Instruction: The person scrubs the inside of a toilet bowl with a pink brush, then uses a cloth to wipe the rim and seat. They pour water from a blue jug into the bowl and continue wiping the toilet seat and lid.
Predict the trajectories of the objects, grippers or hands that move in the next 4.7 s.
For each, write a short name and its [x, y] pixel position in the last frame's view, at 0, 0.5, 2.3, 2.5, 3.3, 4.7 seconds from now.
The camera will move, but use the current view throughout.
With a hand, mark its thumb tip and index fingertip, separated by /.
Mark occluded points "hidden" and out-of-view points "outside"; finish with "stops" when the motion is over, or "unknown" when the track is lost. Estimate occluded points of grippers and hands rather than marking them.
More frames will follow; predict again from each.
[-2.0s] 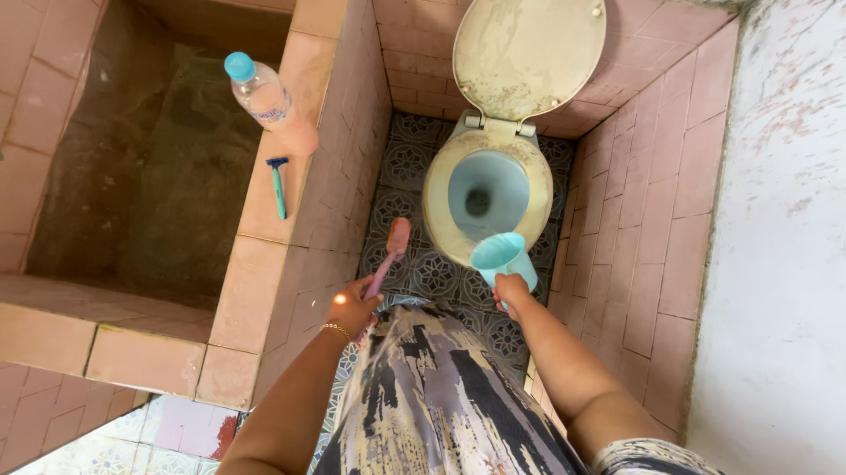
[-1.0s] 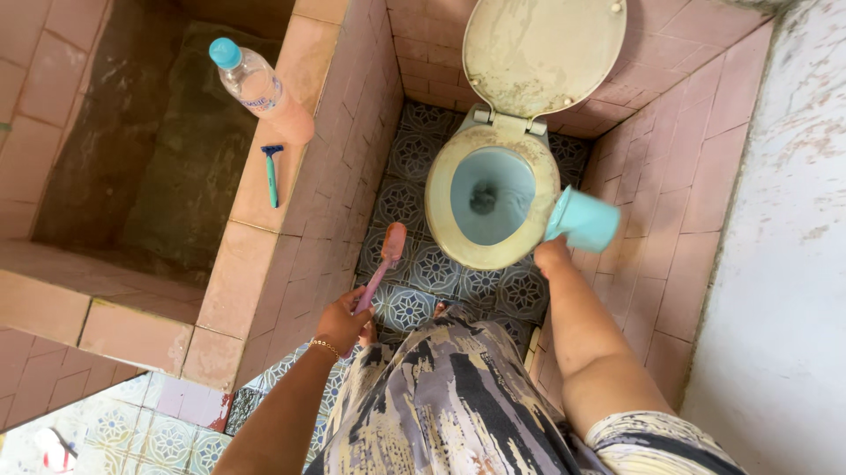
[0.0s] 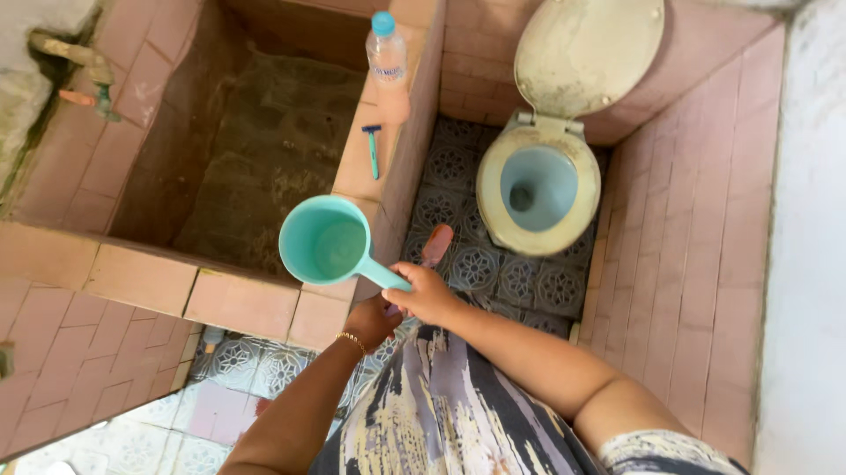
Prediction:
turquoise plastic water dipper: [330, 244] [403, 175] [403, 175] [403, 175] [403, 175] [402, 228]
pink toilet brush: [426, 260] [421, 292] hidden [537, 379] [474, 425] [462, 343]
beige cleaning cloth: hidden hidden hidden hidden outside [458, 419]
right hand: [386, 292]/[384, 281] [447, 285]/[460, 251] unknown

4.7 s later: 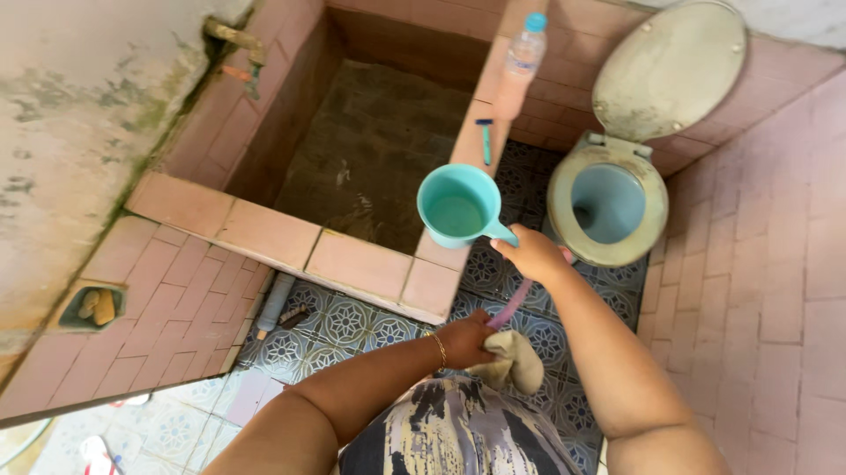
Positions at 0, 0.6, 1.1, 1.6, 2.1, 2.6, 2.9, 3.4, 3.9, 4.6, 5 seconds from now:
turquoise plastic water dipper: [461, 208] [379, 199] [369, 223] [383, 182] [440, 211] [446, 202] [446, 202] [452, 198] [656, 226] [651, 234] [641, 226]
pink toilet brush: [521, 293] [516, 268] [506, 258] [493, 275] [505, 268] [523, 258] [531, 246] [525, 237] [526, 197] [544, 170] [536, 174]
beige cleaning cloth: [512, 360] [473, 357] [464, 355] [485, 346] [497, 345] [520, 316] [522, 311] [515, 309] [538, 255] [563, 231] [558, 233]
left hand: [495, 361]/[498, 343] [467, 377]/[477, 350] [464, 376]/[471, 357] [481, 358]/[477, 341] [498, 347]/[489, 336] [521, 318]/[512, 309] [529, 305]/[519, 305] [518, 293]/[509, 292] [536, 255]/[531, 243] [549, 228]/[556, 218] [543, 237]/[550, 221]
right hand: [493, 240]/[505, 229] [389, 223]/[390, 219] [365, 224]/[378, 236] [427, 205]/[430, 217] [484, 251]/[481, 261] [548, 261]/[539, 256] [524, 247]/[522, 239] [473, 229]/[472, 237] [657, 296]/[646, 285] [636, 291]/[630, 285] [627, 287]/[628, 276]

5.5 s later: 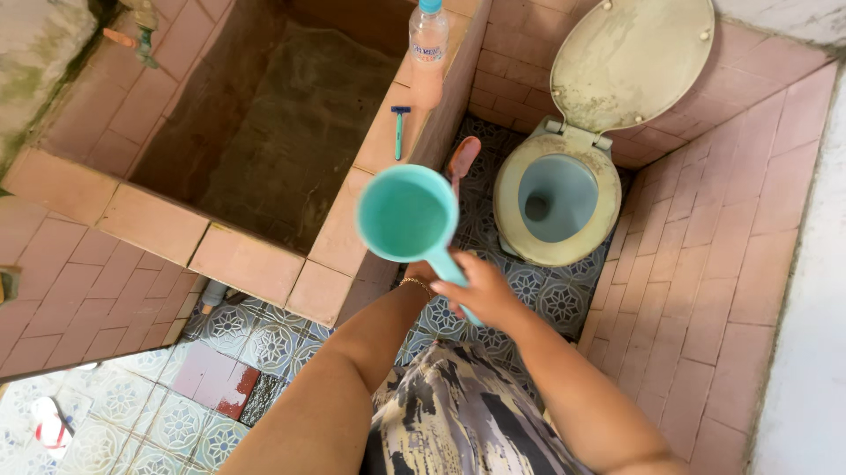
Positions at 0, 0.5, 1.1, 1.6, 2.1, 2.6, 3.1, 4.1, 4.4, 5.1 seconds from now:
turquoise plastic water dipper: [410, 219] [326, 219] [343, 204] stops
pink toilet brush: [457, 172] [439, 206] [487, 221] [474, 230] [497, 240] [536, 218] [579, 152] [606, 167] [572, 191] [576, 232]
beige cleaning cloth: [464, 254] [449, 269] [477, 285] [514, 295] [513, 272] [532, 265] [528, 240] [529, 260] [528, 262] [550, 264]
left hand: [456, 264]/[452, 253] [400, 288]/[390, 275] [476, 292]/[475, 276] [477, 291]/[467, 271] [492, 241]/[488, 277] [512, 226]/[513, 235] [527, 212]/[525, 203] [545, 224]/[546, 218] [537, 212]/[530, 222] [548, 226]/[533, 244]
right hand: [437, 286]/[439, 274] [368, 273]/[379, 269] [451, 311]/[483, 276] [532, 312]/[539, 300] [530, 297]/[529, 271] [547, 288]/[587, 254] [513, 260]/[538, 239] [547, 254]/[539, 243] [535, 262]/[545, 247] [573, 273]/[560, 247]

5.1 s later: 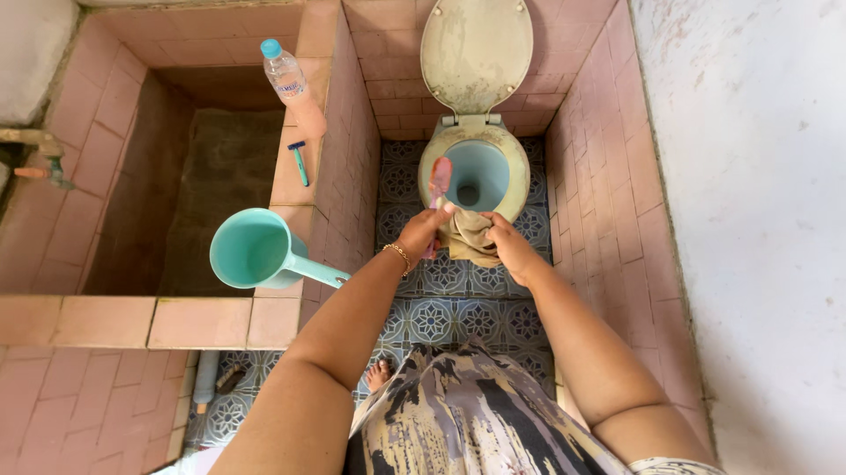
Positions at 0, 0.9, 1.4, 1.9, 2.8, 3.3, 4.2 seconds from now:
pink toilet brush: [438, 195] [533, 255] [594, 360] [624, 371] [655, 365] [600, 339] [600, 339]
beige cleaning cloth: [471, 236] [459, 303] [512, 314] [485, 264] [491, 263] [466, 250] [477, 199]
left hand: [449, 205]/[451, 226] [453, 306]/[462, 291] [494, 314]/[506, 306] [470, 267]/[481, 258] [489, 243]/[488, 244] [443, 232]/[450, 224] [372, 136]/[373, 132]
right hand: [490, 234]/[475, 219] [483, 281]/[480, 272] [594, 356]/[599, 357] [648, 361]/[635, 364] [620, 331]/[627, 336] [508, 249]/[499, 247] [625, 179]/[618, 168]

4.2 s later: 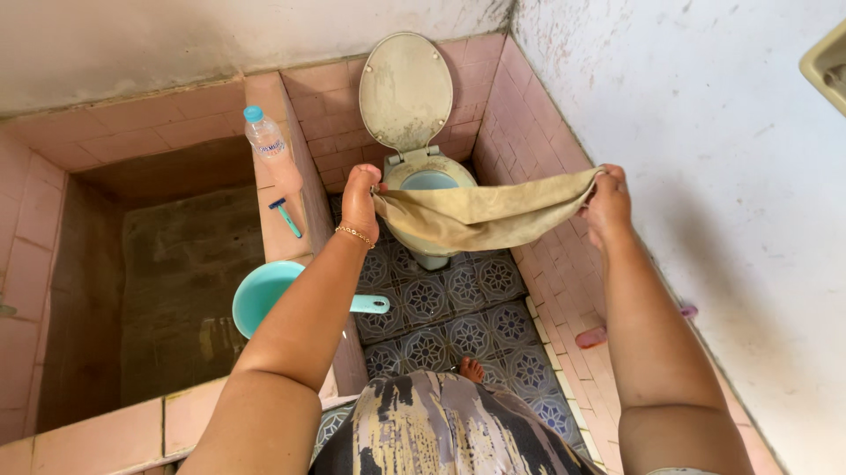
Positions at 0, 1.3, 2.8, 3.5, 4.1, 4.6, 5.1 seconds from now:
beige cleaning cloth: [482, 215] [519, 179] [493, 237] [441, 251] [418, 188] [454, 251] [456, 240]
left hand: [378, 178]/[378, 174] [471, 212]/[464, 212] [483, 258]/[482, 251] [437, 248]/[431, 245] [430, 220]/[422, 207] [453, 269]/[451, 271] [453, 255]/[429, 254]
right hand: [603, 174]/[594, 168] [580, 140]/[579, 140] [492, 251]/[499, 233] [439, 236]/[435, 242] [416, 201]/[418, 182] [462, 264]/[445, 247] [459, 247]/[448, 237]

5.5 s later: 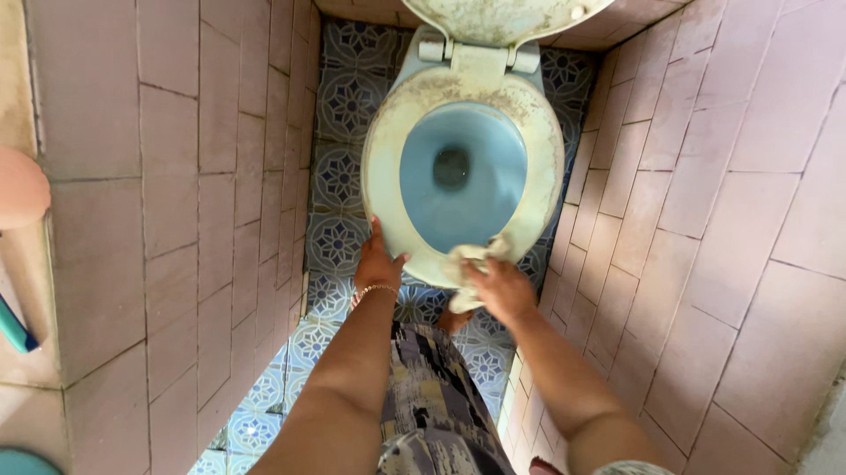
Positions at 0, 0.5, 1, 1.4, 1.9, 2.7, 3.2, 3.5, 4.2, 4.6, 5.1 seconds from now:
beige cleaning cloth: [476, 268] [549, 172] [452, 307] [562, 106] [511, 93] [316, 186] [404, 70] [366, 166] [461, 71] [530, 173] [431, 343]
left hand: [405, 256]/[369, 216] [405, 255]/[368, 216] [416, 262]/[365, 219] [427, 273]/[362, 227] [431, 270]/[363, 224] [435, 261]/[367, 216] [435, 265]/[370, 227] [335, 203]/[323, 182] [374, 208]/[382, 135] [371, 206]/[378, 134] [375, 205]/[379, 128]
right hand: [474, 279]/[474, 255] [560, 189]/[577, 155] [466, 284]/[462, 264] [552, 105]/[576, 101] [478, 83]/[516, 70] [323, 204]/[331, 174] [409, 107]/[398, 67] [374, 204]/[355, 169] [481, 108]/[455, 98] [542, 213]/[518, 182] [436, 312]/[420, 295]

